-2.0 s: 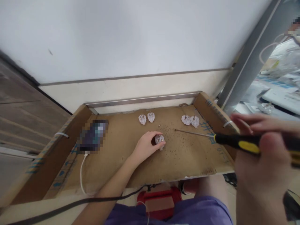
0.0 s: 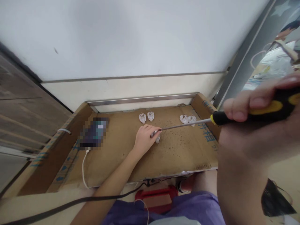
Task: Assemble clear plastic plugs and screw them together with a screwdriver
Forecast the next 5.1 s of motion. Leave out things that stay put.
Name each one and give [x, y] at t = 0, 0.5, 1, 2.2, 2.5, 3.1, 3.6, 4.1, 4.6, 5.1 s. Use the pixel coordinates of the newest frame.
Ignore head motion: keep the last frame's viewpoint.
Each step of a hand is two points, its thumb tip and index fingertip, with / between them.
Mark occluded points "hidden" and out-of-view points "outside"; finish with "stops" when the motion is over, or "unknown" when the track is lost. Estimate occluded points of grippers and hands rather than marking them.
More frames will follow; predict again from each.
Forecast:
black and yellow screwdriver: [218, 118] [199, 107] [198, 109] [188, 112] [191, 111] [190, 111] [189, 110] [187, 107] [177, 100] [175, 97]
left hand: [160, 132]/[160, 131] [159, 138]/[156, 130] [160, 138]/[159, 130] [158, 135]/[158, 128] [158, 136]/[159, 129] [160, 137]/[159, 127] [159, 136]/[160, 128] [161, 137]/[161, 129] stops
right hand: outside/[284, 88] [262, 34]/[233, 71] [258, 35]/[231, 72] [213, 60]/[206, 86] [219, 58]/[217, 92] [215, 62]/[210, 89] [225, 58]/[213, 80] [210, 57]/[219, 64] [177, 60]/[178, 47] [173, 58]/[166, 52]

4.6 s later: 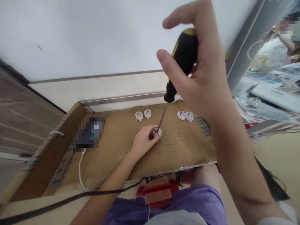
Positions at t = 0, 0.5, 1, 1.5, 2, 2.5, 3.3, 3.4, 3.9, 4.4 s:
black and yellow screwdriver: [170, 96] [168, 93] [162, 95] [157, 95] [161, 95] [154, 95] [162, 96] [162, 96] [164, 97] [151, 96]
right hand: [166, 51]/[167, 35] [162, 49]/[155, 43] [155, 55]/[143, 43] [143, 63]/[131, 46] [135, 52]/[146, 53] [110, 60]/[129, 63] [134, 45]/[157, 48] [129, 41]/[153, 49] [157, 24]/[163, 47] [130, 53]/[138, 65]

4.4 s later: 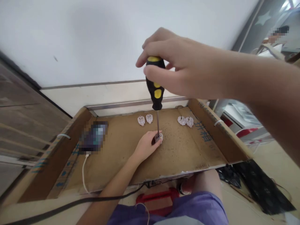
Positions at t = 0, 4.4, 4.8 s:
black and yellow screwdriver: [157, 104] [164, 103] [164, 106]
right hand: [143, 72]/[147, 79] [152, 91]/[150, 63] [155, 94]/[149, 65]

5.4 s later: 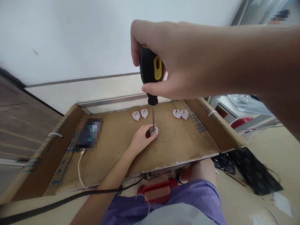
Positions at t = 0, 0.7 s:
right hand: [150, 88]/[140, 64] [151, 90]/[127, 56]

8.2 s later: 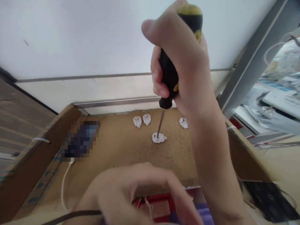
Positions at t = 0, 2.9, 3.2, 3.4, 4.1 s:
black and yellow screwdriver: [166, 101] hidden hidden [191, 155] [190, 146]
clear plastic plug: [159, 137] [158, 145] [156, 144] [162, 146] [153, 139]

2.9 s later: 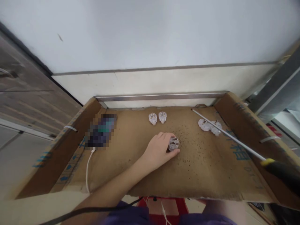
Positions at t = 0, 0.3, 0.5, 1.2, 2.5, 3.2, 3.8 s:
black and yellow screwdriver: hidden hidden [213, 162] [211, 151] stops
clear plastic plug: [173, 144] [172, 144] [178, 146] [169, 138] [172, 118] stops
clear plastic plug: [204, 124] [204, 124] [204, 124] [204, 124] [204, 124] [212, 125] [161, 140]
left hand: [179, 151]/[175, 139] [178, 150]/[173, 140] [179, 150]/[181, 141] [172, 142]/[170, 128] [166, 119]/[165, 113] [216, 132]/[213, 120] [147, 146]/[145, 127]

